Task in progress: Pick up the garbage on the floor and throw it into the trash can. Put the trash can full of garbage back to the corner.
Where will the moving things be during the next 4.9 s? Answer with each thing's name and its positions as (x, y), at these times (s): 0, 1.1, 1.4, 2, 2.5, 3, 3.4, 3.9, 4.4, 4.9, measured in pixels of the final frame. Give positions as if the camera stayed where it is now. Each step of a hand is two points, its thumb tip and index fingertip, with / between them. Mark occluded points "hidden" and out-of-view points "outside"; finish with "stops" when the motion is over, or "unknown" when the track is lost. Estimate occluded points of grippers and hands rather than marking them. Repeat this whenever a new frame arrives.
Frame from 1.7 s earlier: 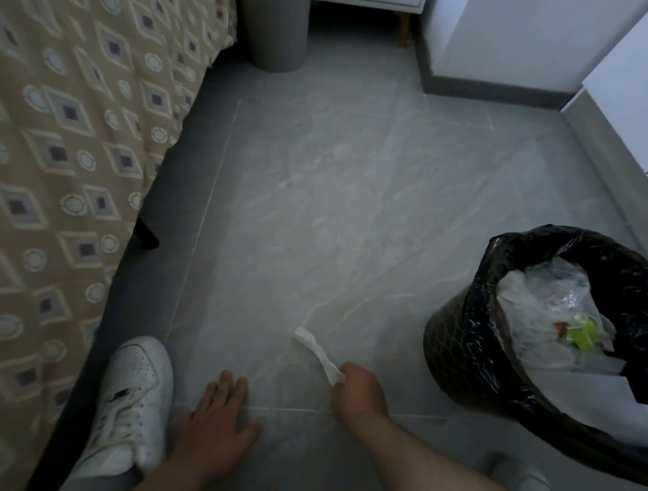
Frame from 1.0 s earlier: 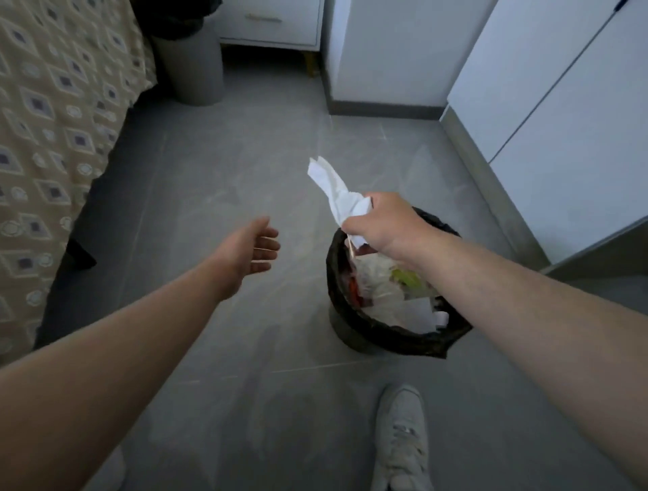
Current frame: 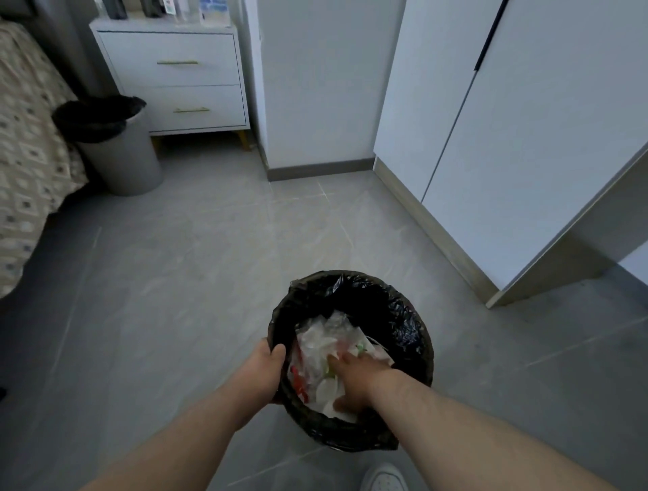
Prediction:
white crumpled tissue: (359, 350) (355, 365) (316, 337) (200, 233) hidden hidden hidden hidden hidden hidden
black trash can with black liner: (350, 356) (352, 366) (318, 360) (211, 281) hidden hidden hidden hidden hidden hidden
left hand: (280, 341)/(291, 347) (273, 351)/(270, 350) (246, 313)/(241, 319) (57, 219)/(40, 236) unknown
right hand: (336, 404)/(329, 354) (307, 290)/(301, 297) (354, 282)/(360, 272) (327, 202)/(321, 218) unknown

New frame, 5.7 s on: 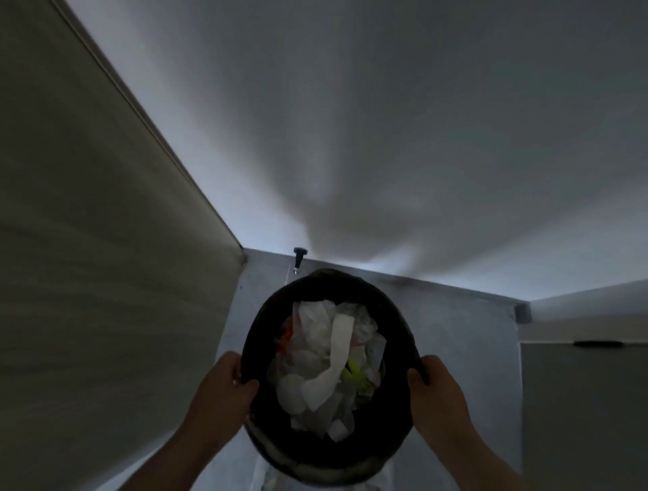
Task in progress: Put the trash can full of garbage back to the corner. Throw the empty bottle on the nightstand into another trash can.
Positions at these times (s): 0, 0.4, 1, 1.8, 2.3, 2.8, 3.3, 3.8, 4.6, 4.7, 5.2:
white crumpled tissue: (333, 364) (295, 337) (276, 312) (204, 379) hidden hidden hidden hidden hidden hidden hidden
black trash can with black liner: (330, 375) (294, 342) (278, 311) (277, 319) (277, 319) hidden hidden hidden hidden hidden hidden
left hand: (258, 381)/(250, 379) (243, 348)/(242, 345) (230, 320)/(234, 313) (125, 472)/(155, 470) unknown
right hand: (415, 369)/(415, 380) (350, 339)/(349, 344) (328, 309)/(327, 312) (285, 382)/(278, 386) unknown

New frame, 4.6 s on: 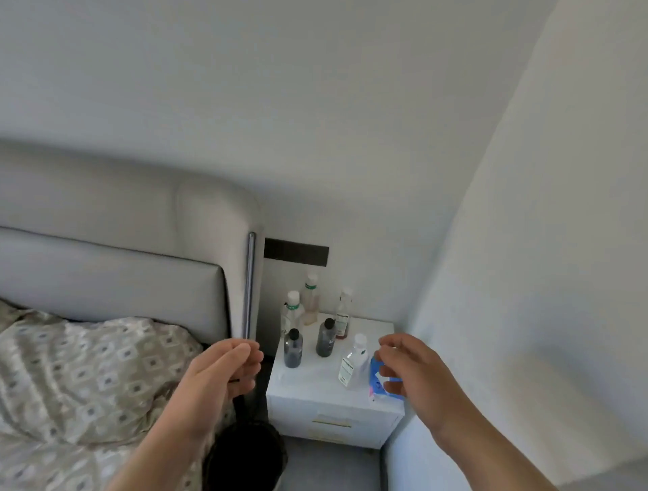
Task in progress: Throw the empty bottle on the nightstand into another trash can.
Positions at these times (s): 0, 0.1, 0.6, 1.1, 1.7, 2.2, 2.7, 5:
small white vial: hidden hidden (283, 371) (283, 371) (220, 420) (229, 462) (232, 476) hidden
small dark bottle with black cap: (293, 348) (293, 348) (293, 348) (293, 347) (269, 364) (250, 438) (258, 448) hidden
small dark bottle with black cap: (326, 338) (326, 338) (326, 338) (326, 338) (326, 338) hidden hidden (311, 337)
clear bottle with white cap and green band: (292, 314) (292, 314) (292, 314) (292, 314) (292, 314) hidden hidden (279, 321)
left hand: (240, 348)/(259, 348) (249, 329)/(264, 331) (259, 354)/(265, 350) (290, 374)/(276, 363) (225, 418)/(219, 423) (230, 462)/(234, 466) (232, 477)/(230, 489) (274, 327)/(262, 318)
right hand: (381, 352)/(374, 348) (372, 345)/(367, 339) (309, 322)/(312, 320) (289, 344)/(294, 333) (262, 361)/(267, 348) (236, 439)/(241, 425) (245, 449)/(248, 435) (301, 337)/(311, 324)

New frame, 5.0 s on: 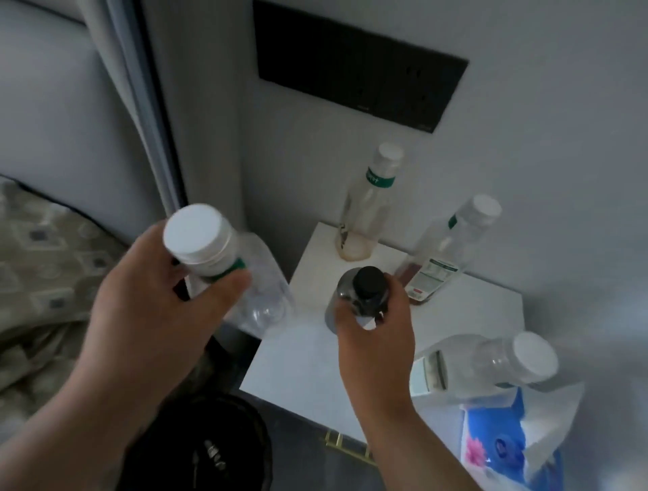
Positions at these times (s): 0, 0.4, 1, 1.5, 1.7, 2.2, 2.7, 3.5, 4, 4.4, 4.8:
small dark bottle with black cap: (356, 299) (196, 402) (217, 415) (221, 434) (226, 434) hidden hidden hidden hidden hidden hidden
clear bottle with white cap and green band: (238, 275) (40, 480) (170, 442) (197, 443) stops
clear bottle with reddish tea residue: (446, 253) (446, 253) (446, 253) (446, 253) (446, 253) (446, 253) (446, 253) (446, 253) (433, 250) (263, 345) (20, 482)
clear bottle with white cap and green band: (476, 370) (476, 370) (476, 370) (476, 370) (476, 370) (476, 370) (476, 370) (456, 365) (461, 352) (381, 360) (187, 442)
left hand: (254, 270)/(218, 232) (17, 455)/outside (170, 441)/(153, 433) (173, 442)/(157, 436) (141, 473)/(136, 458) (120, 477)/(123, 461) (238, 366)/(243, 352) (487, 236)/(454, 188) (466, 244)/(452, 213) unknown
right hand: (334, 302)/(367, 273) (162, 421)/(194, 377) (188, 439)/(206, 417) (196, 454)/(213, 427) (199, 450)/(219, 423) (178, 435)/(184, 432) (296, 351)/(291, 351) (478, 354)/(517, 339) (489, 344)/(531, 330) (449, 330)/(450, 288) (153, 415)/(179, 382)

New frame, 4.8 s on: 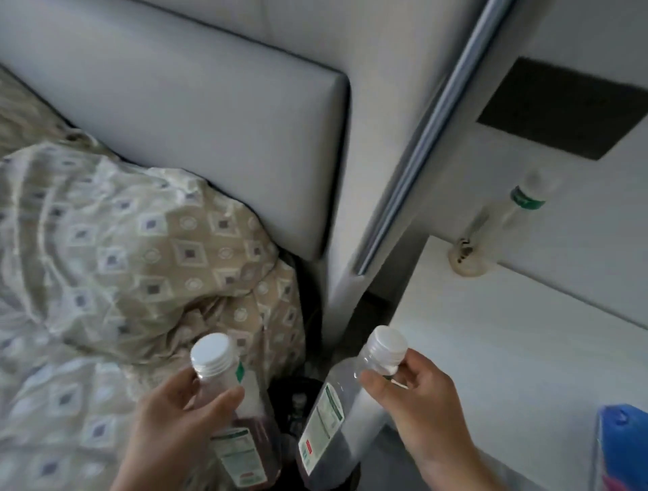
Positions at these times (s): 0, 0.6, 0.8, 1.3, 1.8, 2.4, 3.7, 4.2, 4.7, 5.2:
gray trash can with black liner: (296, 430) (296, 430) (296, 430) (296, 430) (296, 430) (296, 430) (296, 430) (296, 430) (296, 430) (311, 459)
clear bottle with reddish tea residue: (235, 415) (275, 433) (278, 434) (276, 433) hidden hidden (270, 422) stops
clear bottle with white cap and green band: (346, 413) (305, 424) (306, 425) (306, 421) (307, 411) (308, 399) stops
clear bottle with colorful bird label: (499, 225) (499, 225) (499, 225) (499, 225) (499, 225) (499, 225) (528, 266) (373, 402) (289, 443) (290, 447)
left hand: (252, 399)/(237, 375) (283, 415)/(276, 402) (286, 416)/(279, 402) (281, 405)/(254, 402) (316, 368)/(311, 348) (482, 373)/(434, 323) (473, 360)/(432, 305) unknown
right hand: (352, 382)/(365, 360) (295, 404)/(302, 397) (297, 407)/(302, 401) (285, 398)/(303, 403) (338, 335)/(332, 331) (571, 250)/(573, 243) (569, 239)/(579, 242) (387, 370)/(391, 358) (270, 419)/(285, 407) (277, 405)/(283, 406)

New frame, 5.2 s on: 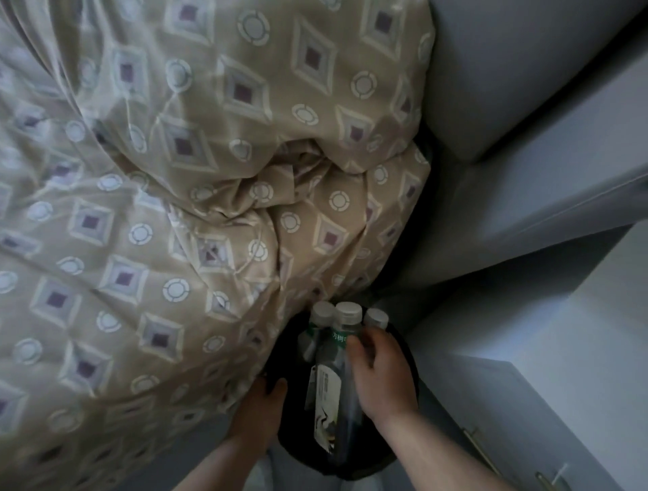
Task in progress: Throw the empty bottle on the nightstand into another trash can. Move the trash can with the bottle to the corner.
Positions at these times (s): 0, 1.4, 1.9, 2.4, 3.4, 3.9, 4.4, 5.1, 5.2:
clear bottle with reddish tea residue: (316, 339) (286, 383) hidden hidden hidden hidden hidden hidden hidden
clear bottle with colorful bird label: (338, 383) outside hidden hidden hidden hidden hidden hidden hidden

